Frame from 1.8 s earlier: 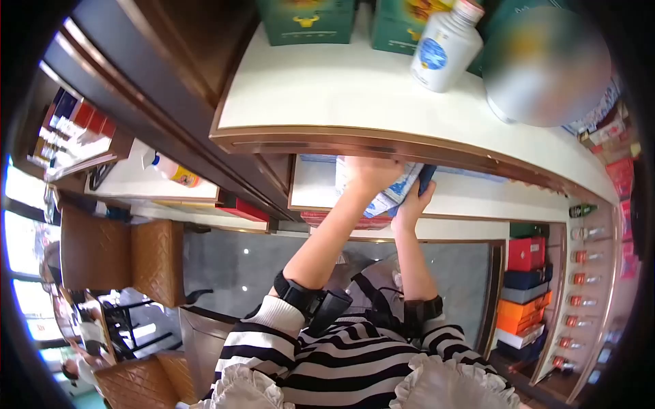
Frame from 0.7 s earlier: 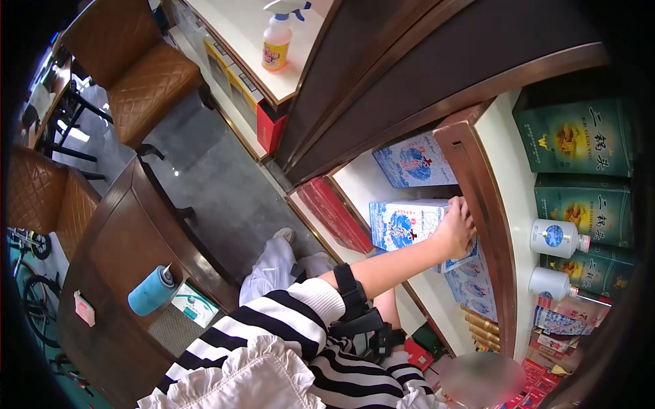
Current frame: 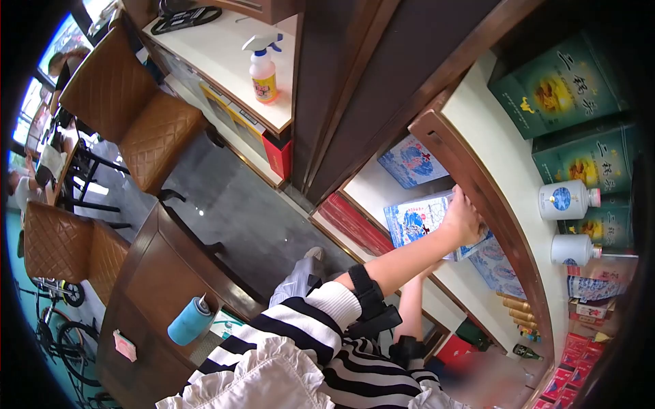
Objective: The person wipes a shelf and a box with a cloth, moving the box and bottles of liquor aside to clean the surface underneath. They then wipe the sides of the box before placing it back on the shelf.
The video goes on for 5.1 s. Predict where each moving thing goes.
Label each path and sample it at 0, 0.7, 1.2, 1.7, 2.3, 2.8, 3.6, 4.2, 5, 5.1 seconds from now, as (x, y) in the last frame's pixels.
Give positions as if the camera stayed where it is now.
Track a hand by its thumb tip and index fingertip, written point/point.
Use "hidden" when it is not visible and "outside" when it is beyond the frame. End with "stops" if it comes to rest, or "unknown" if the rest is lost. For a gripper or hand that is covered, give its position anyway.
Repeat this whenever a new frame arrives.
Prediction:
dark blue cloth: (450, 263) (459, 256) (416, 262) (418, 260) (475, 256) (417, 266) (409, 263) (403, 264) (395, 264) (394, 265)
right hand: (441, 244)/(444, 241) (463, 249)/(466, 248) (428, 252)/(430, 252) (444, 245)/(449, 245) (473, 253)/(474, 254) (430, 248)/(428, 246) (425, 247)/(425, 246) (410, 244)/(410, 244) (426, 244)/(436, 245) (413, 245)/(415, 246)

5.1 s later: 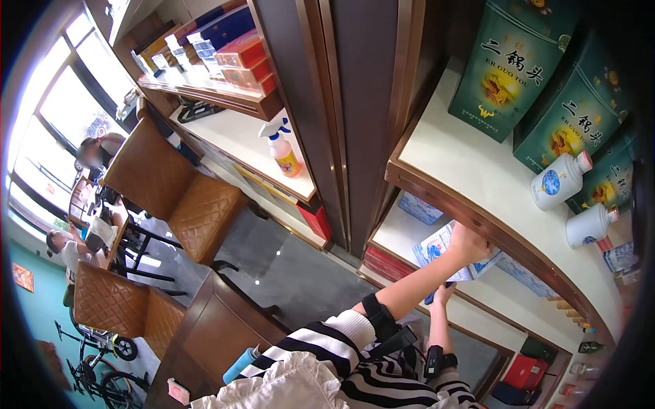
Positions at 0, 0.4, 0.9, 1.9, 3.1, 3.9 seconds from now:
blue and white liquor box: (442, 246) (444, 246) (466, 267) (477, 265) (482, 267) (486, 269)
dark blue cloth: (431, 298) (485, 279) (434, 291) (486, 282) (453, 276) (464, 273)
left hand: (488, 244)/(485, 222) (491, 240)/(490, 226) (490, 242)/(486, 223) (492, 244)/(490, 229) (494, 252)/(493, 236) (502, 248)/(495, 238)
right hand: (445, 276)/(449, 276) (494, 274)/(495, 270) (442, 282)/(447, 283) (488, 281)/(487, 281) (457, 275)/(462, 276) (467, 273)/(468, 274)

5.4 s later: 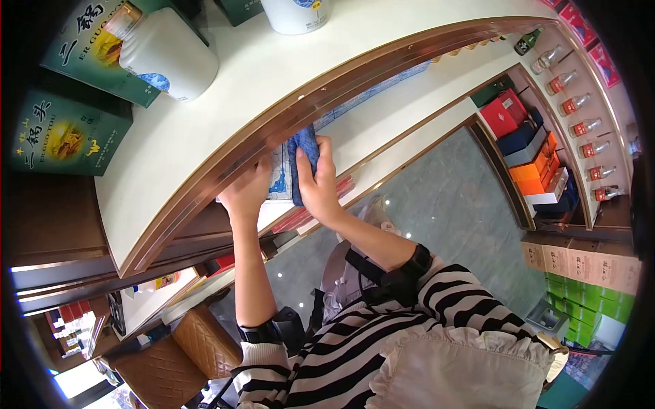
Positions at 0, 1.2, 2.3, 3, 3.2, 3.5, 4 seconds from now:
blue and white liquor box: (278, 179) (289, 175) (285, 172) (294, 173) (281, 175) (288, 174) (282, 179)
dark blue cloth: (303, 153) (320, 184) (316, 149) (330, 154) (305, 149) (318, 180) (327, 154)
left hand: (269, 145)/(256, 145) (268, 148)/(257, 147) (264, 151)/(261, 140) (264, 151)/(255, 139) (269, 148)/(257, 133) (273, 146)/(253, 141) (243, 152)/(229, 144)
right hand: (301, 148)/(305, 145) (320, 179)/(325, 176) (315, 144)/(317, 143) (328, 151)/(332, 147) (304, 144)/(308, 138) (318, 177)/(322, 171) (329, 143)/(314, 137)

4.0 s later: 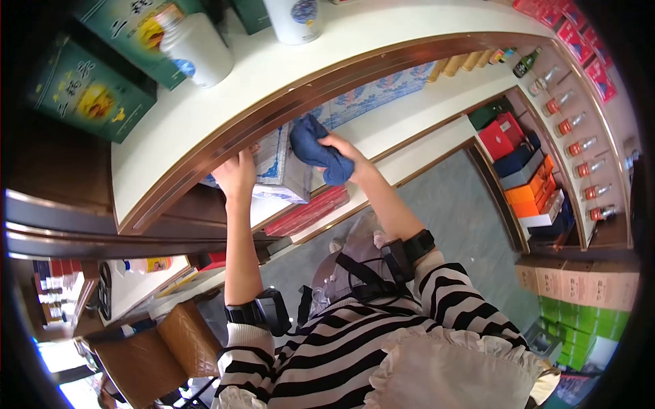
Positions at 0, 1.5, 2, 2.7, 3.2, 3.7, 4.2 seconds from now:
blue and white liquor box: (276, 169) (270, 172) (257, 178) (259, 178) (270, 172) stops
dark blue cloth: (317, 149) (327, 164) (318, 195) (326, 161) (301, 163) (306, 157) (309, 176)
left hand: (245, 141)/(235, 134) (244, 180)/(240, 175) (225, 177)/(231, 167) (226, 157)/(212, 153) (254, 144)/(238, 137) (254, 145)/(237, 141) (255, 151)/(245, 150)
right hand: (320, 139)/(308, 135) (328, 151)/(317, 164) (319, 191)/(296, 184) (324, 155)/(321, 152) (298, 161)/(299, 162) (304, 145)/(304, 141) (306, 172)/(309, 167)

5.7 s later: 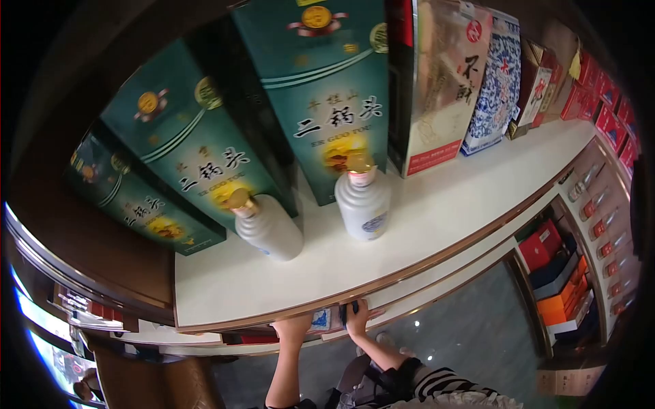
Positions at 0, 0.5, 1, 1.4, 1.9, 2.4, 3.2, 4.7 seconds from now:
dark blue cloth: (346, 312) (339, 318) (362, 305) (353, 300) (361, 297) (352, 313) (358, 312) (352, 314)
left hand: (310, 305)/(300, 297) (307, 305)/(301, 298) (308, 301)/(300, 292) (311, 302)/(300, 290) (314, 298)/(296, 284) (309, 302)/(296, 286) (307, 299)/(295, 288) (314, 289)/(296, 283)
right hand: (350, 304)/(351, 299) (343, 301)/(344, 298) (364, 294)/(363, 291) (346, 295)/(348, 290) (361, 285)/(363, 276) (349, 312)/(352, 305) (356, 310)/(361, 307) (353, 313)/(355, 306)

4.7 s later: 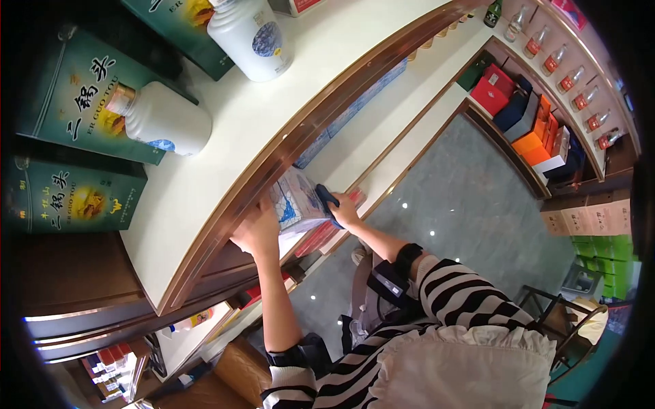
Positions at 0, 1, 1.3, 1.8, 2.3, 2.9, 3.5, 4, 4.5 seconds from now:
blue and white liquor box: (294, 204) (293, 202) (286, 206) (293, 206) (286, 216) (285, 217) (285, 219) (270, 237) (272, 223)
dark blue cloth: (327, 203) (325, 172) (301, 185) (342, 213) (445, 110) (337, 20) (358, 15) stops
left hand: (262, 182)/(244, 191) (261, 185)/(240, 191) (261, 185)/(243, 191) (256, 189)/(248, 204) (255, 190)/(236, 191) (259, 192)/(234, 192) (257, 190)/(230, 192) (231, 223)/(218, 218) (314, 237)/(263, 250)
right hand: (328, 201)/(326, 194) (325, 172)/(324, 168) (299, 182)/(298, 171) (343, 214)/(341, 210) (461, 127)/(445, 75) (348, 20)/outside (378, 155)/(360, 161) (286, 152)/(286, 145) (264, 168)/(265, 156)

